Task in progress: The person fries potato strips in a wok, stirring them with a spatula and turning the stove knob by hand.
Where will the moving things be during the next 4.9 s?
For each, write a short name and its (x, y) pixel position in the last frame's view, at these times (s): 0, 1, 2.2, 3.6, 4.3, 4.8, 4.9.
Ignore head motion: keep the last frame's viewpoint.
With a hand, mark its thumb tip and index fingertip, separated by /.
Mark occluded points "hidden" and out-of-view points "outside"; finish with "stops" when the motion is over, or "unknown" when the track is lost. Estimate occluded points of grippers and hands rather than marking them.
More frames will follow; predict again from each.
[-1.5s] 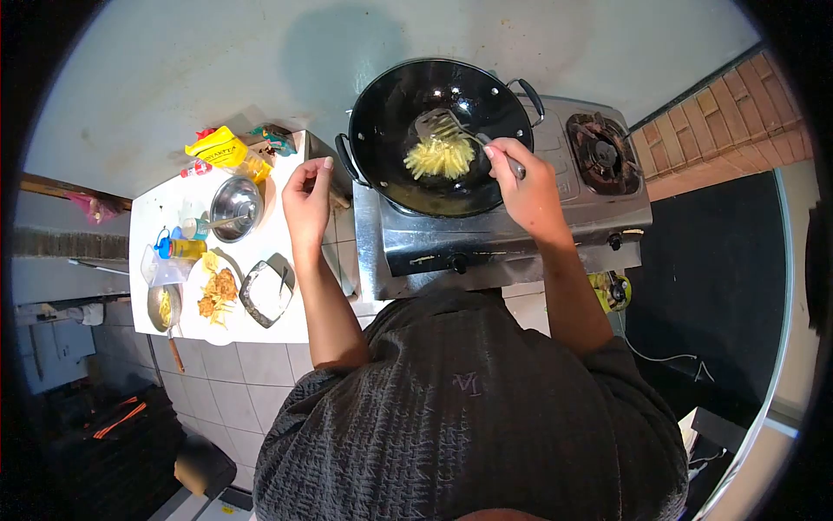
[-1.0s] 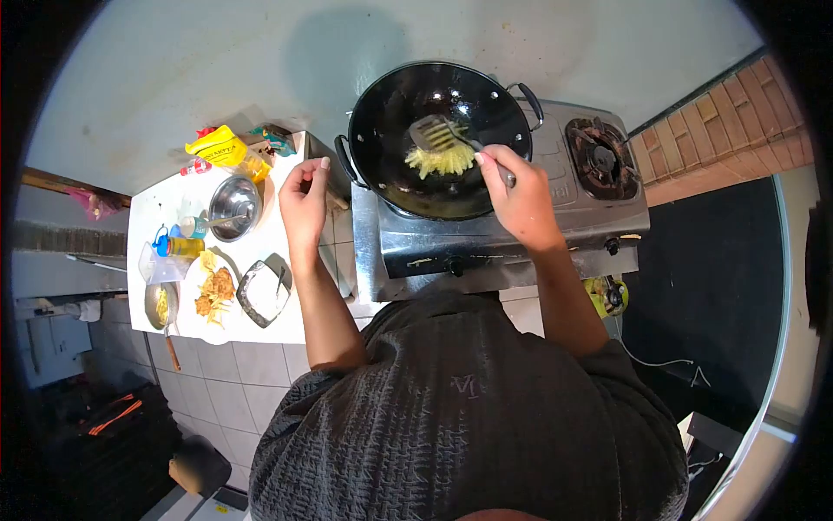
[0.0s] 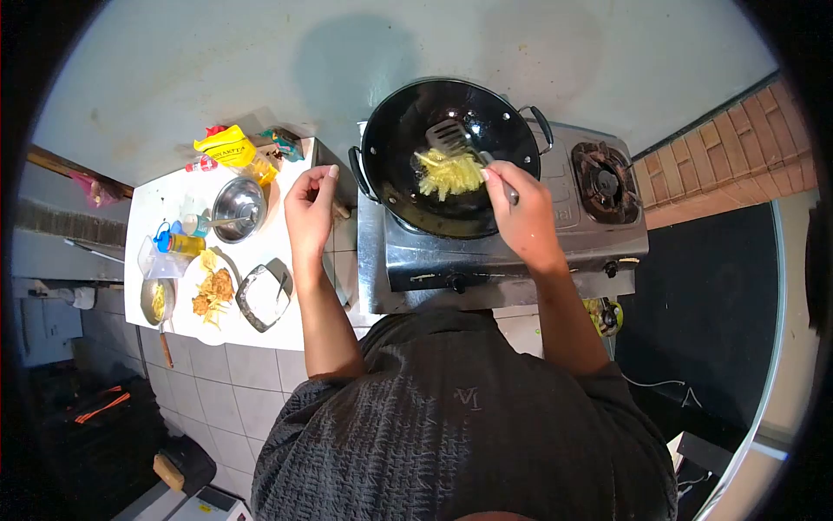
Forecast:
slotted metal spatula: (472, 148) (495, 161) (474, 173) (492, 160) (497, 159) (508, 172) (517, 169)
left hand: (335, 167)/(335, 168) (343, 165)/(343, 165) (338, 166)/(342, 170) (346, 167)/(347, 171) (351, 171)/(351, 172) (354, 176)/(350, 175) (361, 182)/(355, 182)
right hand: (491, 171)/(493, 166) (514, 174)/(514, 173) (501, 183)/(502, 181) (508, 178)/(510, 174) (514, 174)/(516, 172) (528, 186)/(528, 180) (532, 190)/(533, 183)

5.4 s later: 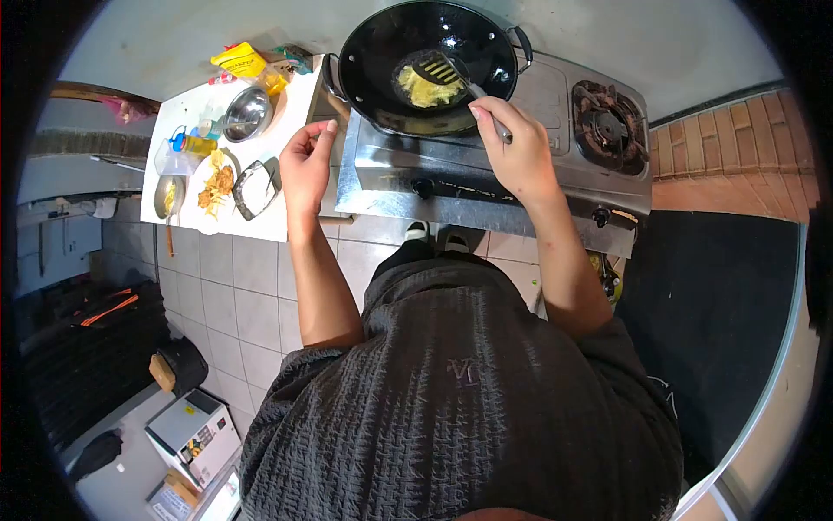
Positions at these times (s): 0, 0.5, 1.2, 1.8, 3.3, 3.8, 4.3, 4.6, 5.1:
slotted metal spatula: (465, 86) (451, 104) hidden hidden (462, 83) (450, 43) (432, 58) (429, 59) (460, 49)
left hand: (333, 122)/(333, 124) (321, 155)/(320, 152) (379, 188)/(369, 188) (431, 182)/(420, 183) (320, 144)/(319, 154) (290, 100)/(291, 109) (310, 70)/(310, 79) (318, 68)/(315, 79) (320, 66)/(319, 77)
right hand: (478, 109)/(479, 101) (467, 123)/(474, 114) (450, 125)/(460, 116) (454, 125)/(464, 120) (475, 96)/(485, 91) (464, 54)/(466, 54) (449, 70)/(453, 67) (444, 70)/(448, 64) (470, 66)/(477, 59)

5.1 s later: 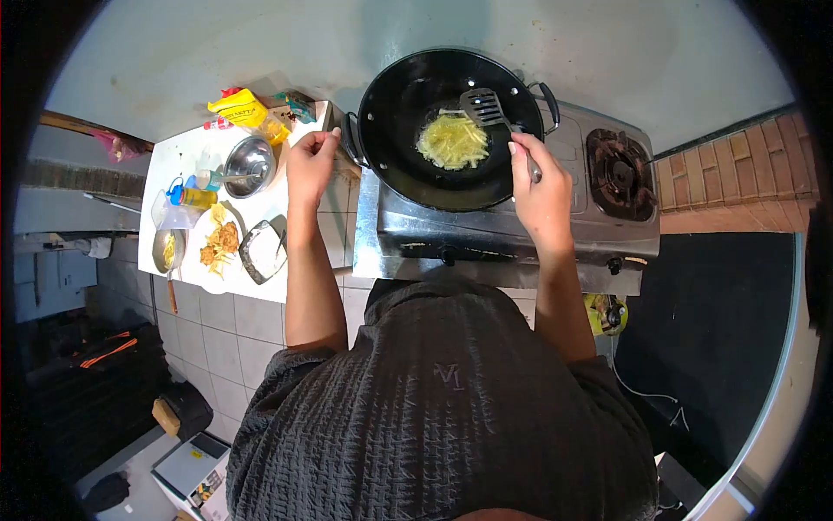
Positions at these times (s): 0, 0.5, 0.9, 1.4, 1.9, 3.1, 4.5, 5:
slotted metal spatula: (502, 122) (498, 116) (493, 114) (501, 132) (483, 148) (487, 128) (489, 132) (465, 125)
right hand: (514, 145)/(518, 135) (510, 141)/(510, 131) (510, 139)/(511, 129) (516, 154)/(516, 144) (530, 167)/(518, 160) (502, 141)/(504, 135) (515, 148)/(515, 143) (486, 148)/(487, 142)

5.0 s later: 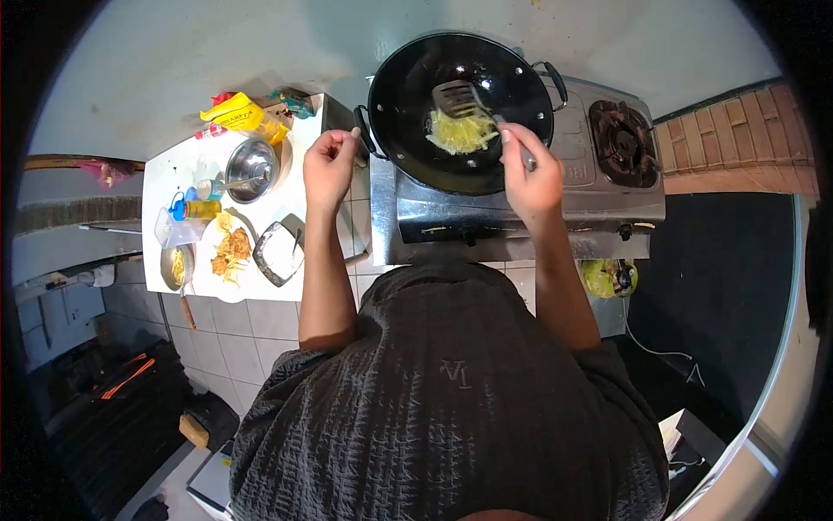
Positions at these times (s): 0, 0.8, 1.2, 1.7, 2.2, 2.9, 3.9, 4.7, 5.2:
slotted metal spatula: (484, 112) (474, 128) (501, 118) (500, 122) (503, 129) (513, 140) (505, 156) (501, 160) (508, 156)
left hand: (355, 128)/(354, 137) (354, 126)/(354, 135) (354, 123)/(355, 133) (355, 125)/(355, 132) (355, 125)/(355, 133) (367, 116)/(366, 127) (361, 119)/(360, 133) (354, 133)/(348, 134) (353, 126)/(350, 130)
right hand: (507, 134)/(506, 127) (505, 137)/(502, 132) (525, 138)/(525, 131) (521, 149)/(521, 140) (524, 154)/(523, 145) (532, 168)/(534, 158) (520, 193)/(524, 183) (515, 198)/(520, 189) (525, 192)/(529, 183)

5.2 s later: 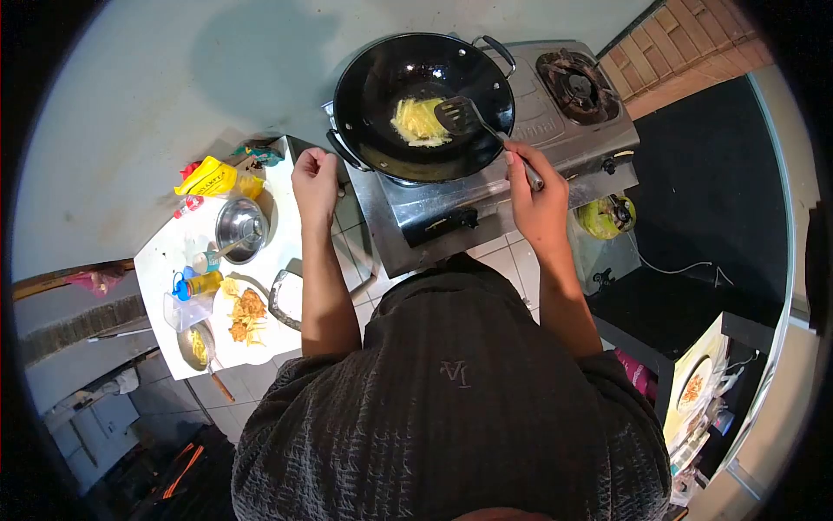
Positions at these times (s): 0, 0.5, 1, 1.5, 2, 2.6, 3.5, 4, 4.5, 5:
slotted metal spatula: (484, 128) (491, 121) (493, 112) (499, 117) (509, 113) (464, 111) (442, 101) (441, 109) (452, 98) (456, 99)
right hand: (510, 155)/(511, 146) (518, 148)/(518, 139) (519, 144)/(520, 135) (524, 149)/(525, 140) (535, 147)/(535, 131) (484, 126)/(482, 113) (469, 120)/(467, 107) (458, 127)/(456, 114) (474, 111)/(473, 100) (479, 113)/(476, 102)

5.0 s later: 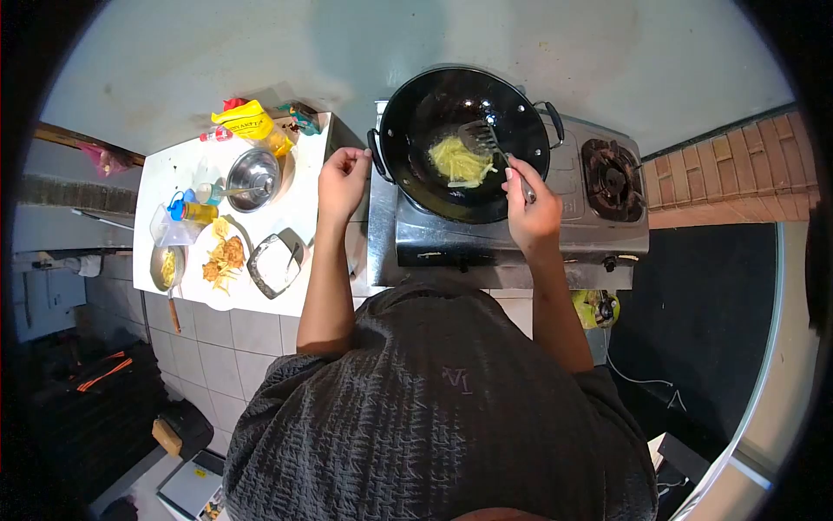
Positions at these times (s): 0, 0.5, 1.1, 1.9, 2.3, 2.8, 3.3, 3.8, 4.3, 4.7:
slotted metal spatula: (497, 151) (492, 154) (491, 151) (497, 151) (494, 149) (510, 138) (514, 143) (508, 144) (504, 153) (510, 170)
right hand: (511, 173)/(513, 162) (511, 178)/(512, 168) (503, 178)/(504, 166) (514, 180)/(516, 170) (513, 175)/(514, 165) (517, 172)/(519, 162) (523, 168)/(525, 158) (524, 176)/(526, 162) (535, 185)/(532, 171) (555, 192)/(547, 184)

